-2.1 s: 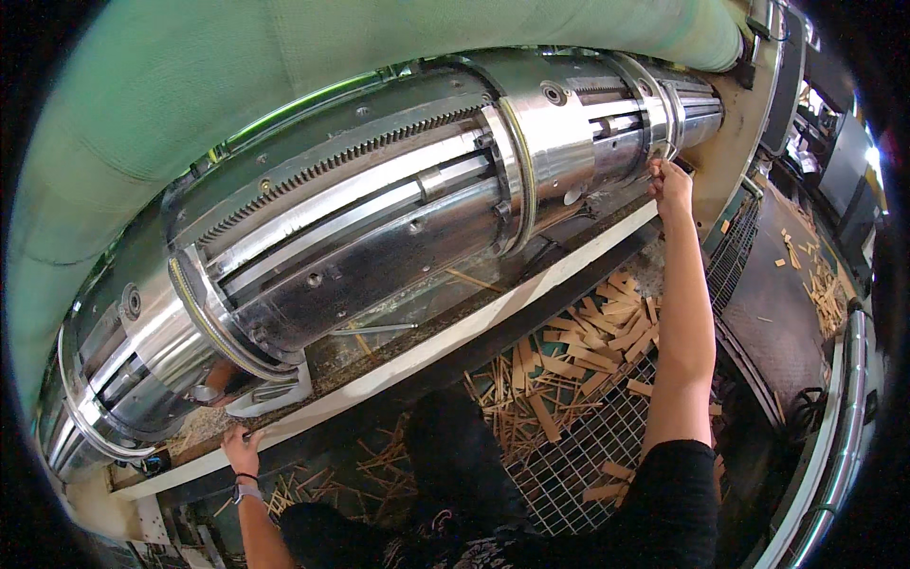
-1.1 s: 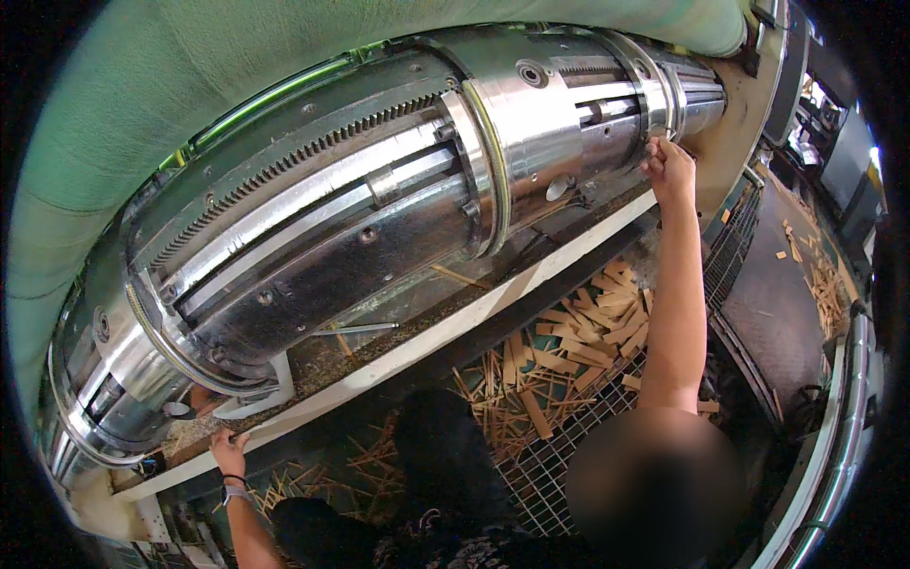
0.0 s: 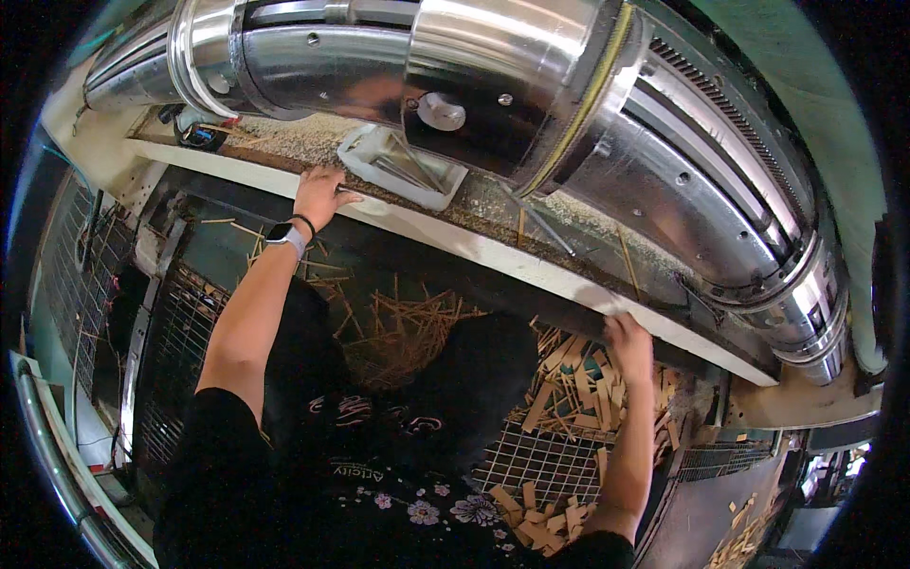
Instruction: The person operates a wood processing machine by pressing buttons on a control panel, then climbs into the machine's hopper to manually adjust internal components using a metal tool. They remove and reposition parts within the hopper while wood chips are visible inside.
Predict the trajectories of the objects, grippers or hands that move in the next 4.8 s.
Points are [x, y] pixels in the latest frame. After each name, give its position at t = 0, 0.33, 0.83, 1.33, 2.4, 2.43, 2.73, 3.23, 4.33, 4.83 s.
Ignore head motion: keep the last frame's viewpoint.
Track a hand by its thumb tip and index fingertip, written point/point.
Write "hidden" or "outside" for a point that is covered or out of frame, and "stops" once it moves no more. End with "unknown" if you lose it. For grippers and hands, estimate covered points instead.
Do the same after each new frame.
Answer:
silver L-shaped hex key: hidden hidden hidden hidden [422, 165] [414, 171] [378, 189] [272, 202] [274, 135] [301, 155]
left hand: [360, 197]/[341, 179] [368, 199]/[351, 181] [368, 200]/[351, 182] [371, 199]/[356, 184] [380, 198]/[366, 179] [382, 197]/[368, 177] [375, 195]/[361, 175] [366, 196]/[360, 178] [360, 182]/[359, 176] [356, 175]/[354, 168]
right hand: [621, 322]/[621, 320] [537, 219]/[541, 219] [524, 203]/[529, 201] [431, 173]/[433, 170] [433, 162]/[432, 163] [432, 167]/[430, 170] [394, 230]/[393, 203] [269, 223]/[263, 217] [264, 137]/[265, 134] [293, 159]/[284, 165]

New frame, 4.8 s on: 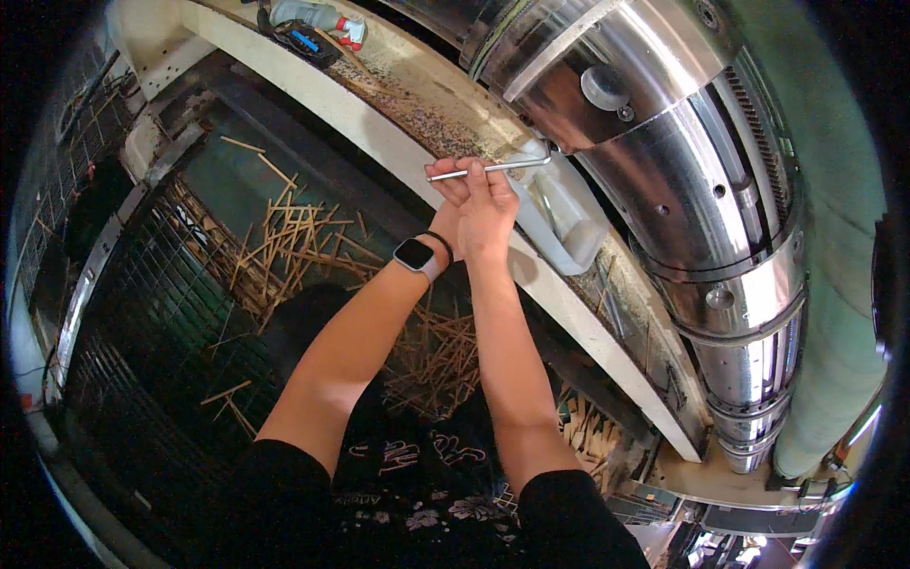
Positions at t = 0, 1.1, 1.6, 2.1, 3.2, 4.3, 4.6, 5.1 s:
silver L-shaped hex key: [492, 168] [495, 171] [539, 172] [526, 161] [522, 156] [503, 144] [500, 146] [517, 157]
left hand: [499, 202]/[491, 188] [472, 213]/[479, 200] [547, 188]/[528, 193] [519, 169]/[514, 173] [525, 155]/[507, 173] [501, 147]/[495, 174] [507, 156]/[477, 162] [528, 172]/[513, 181]
right hand: [477, 165]/[459, 163] [483, 176]/[466, 189] [530, 204]/[521, 206] [570, 290]/[585, 290] [570, 285]/[583, 287] [521, 249]/[514, 232] [485, 159]/[450, 149] [515, 178]/[483, 176]

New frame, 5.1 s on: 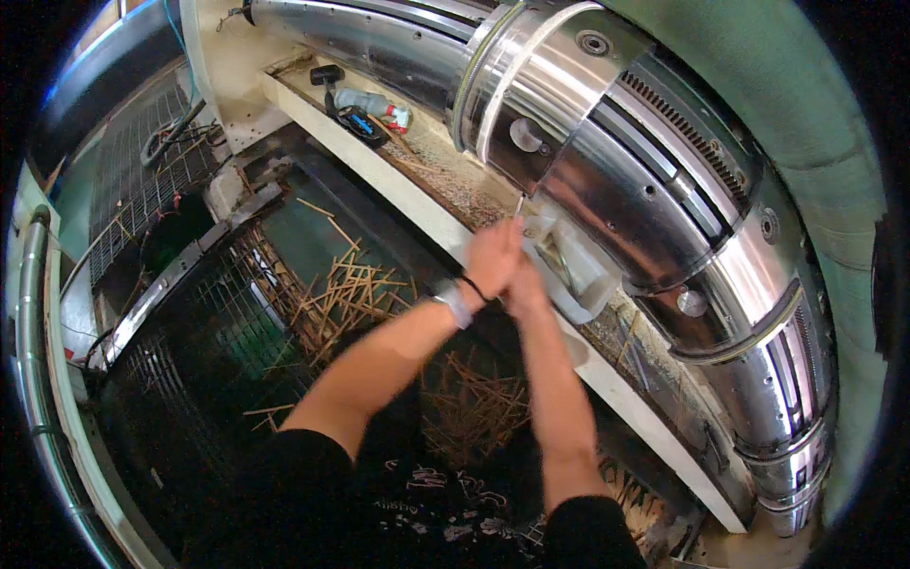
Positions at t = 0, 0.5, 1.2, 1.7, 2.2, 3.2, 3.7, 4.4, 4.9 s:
silver L-shaped hex key: [518, 212] [537, 233] [496, 198] [530, 229] [510, 223] [497, 219] hidden hidden [484, 184]
left hand: [523, 222]/[516, 232] [517, 198]/[514, 211] [482, 196]/[498, 183] [512, 222]/[541, 207] [510, 199]/[526, 223] [505, 232]/[518, 211] [536, 201]/[512, 203] [505, 162]/[506, 185] [467, 195]/[478, 189]
right hand: [516, 229]/[494, 231] [606, 320]/[606, 324] [605, 334]/[606, 340] [609, 337]/[606, 340] [605, 337]/[607, 340] [602, 338]/[602, 350] [601, 338]/[603, 349] [606, 333]/[610, 340] [611, 337]/[612, 344]

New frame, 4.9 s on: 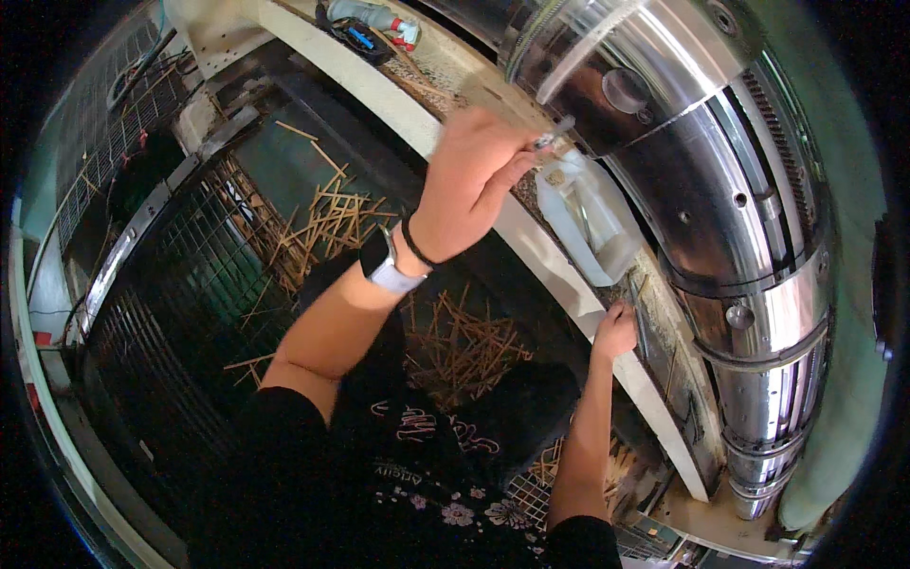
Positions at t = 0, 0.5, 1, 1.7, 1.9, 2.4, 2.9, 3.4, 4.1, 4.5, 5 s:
silver L-shaped hex key: [549, 138] [505, 127] [517, 114] [512, 114] [512, 117] [506, 126] [597, 200] [579, 186] [537, 137] [496, 121] [496, 124]
left hand: [527, 150]/[536, 142] [542, 128]/[527, 126] [550, 127]/[506, 126] [519, 123]/[481, 111] [512, 122]/[479, 114] [507, 125]/[474, 128] [599, 186]/[603, 198] [551, 133]/[553, 146] [541, 138]/[540, 132] [548, 126]/[541, 121] [551, 128]/[537, 121]

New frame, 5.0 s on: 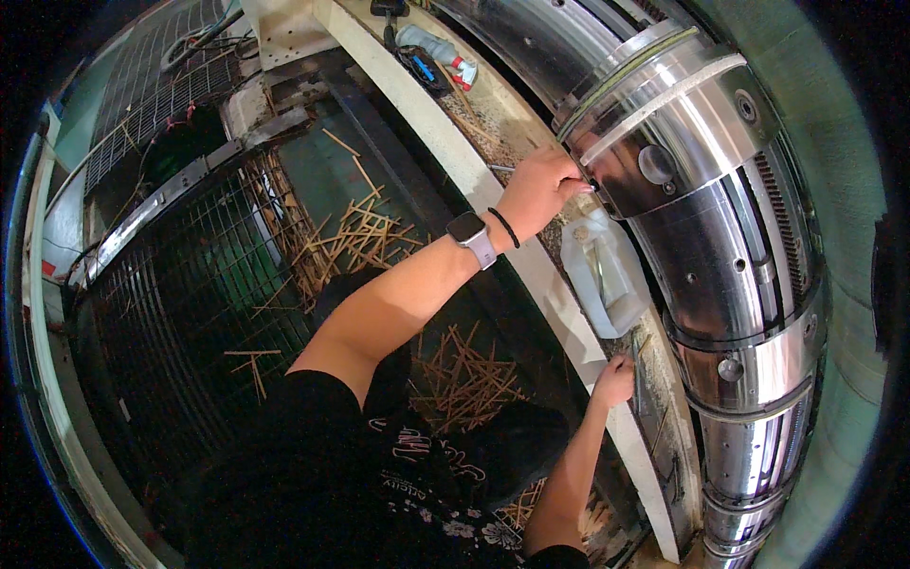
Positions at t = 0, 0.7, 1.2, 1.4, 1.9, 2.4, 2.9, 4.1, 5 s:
silver L-shaped hex key: [540, 176] [590, 197] [586, 208] [554, 196] [589, 210] [601, 223] [598, 228] [614, 226] [612, 247]
left hand: [587, 188]/[576, 179] [595, 199]/[593, 211] [591, 213]/[587, 210] [590, 210]/[587, 206] [592, 213]/[585, 209] [603, 230]/[599, 240] [585, 219]/[599, 209] [608, 247]/[605, 243] [587, 238]/[635, 245]

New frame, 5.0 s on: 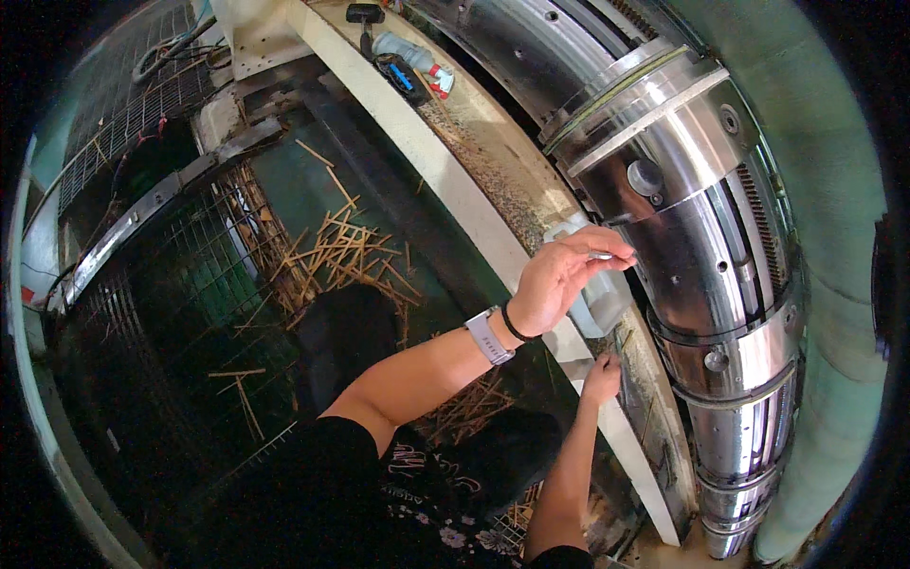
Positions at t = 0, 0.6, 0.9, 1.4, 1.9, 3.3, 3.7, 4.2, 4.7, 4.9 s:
silver L-shaped hex key: [603, 256] [598, 254] [602, 262] [594, 215] [595, 254] [584, 207] [595, 225] [561, 284] [600, 348] [609, 335]
left hand: [579, 249]/[625, 253] [582, 274]/[611, 271] [591, 291]/[601, 256] [607, 224]/[568, 233] [610, 274]/[570, 256] [590, 187]/[601, 201] [580, 213]/[593, 213] [573, 293]/[559, 320] [550, 285]/[547, 264] [533, 280]/[534, 258]
right hand: [606, 353]/[605, 361] [605, 357]/[603, 361] [605, 356]/[602, 363] [604, 357]/[602, 364] [604, 356]/[601, 363] [606, 355]/[604, 361] [603, 355]/[600, 361] [573, 352]/[590, 340] [593, 345]/[580, 344] [608, 332]/[597, 327]

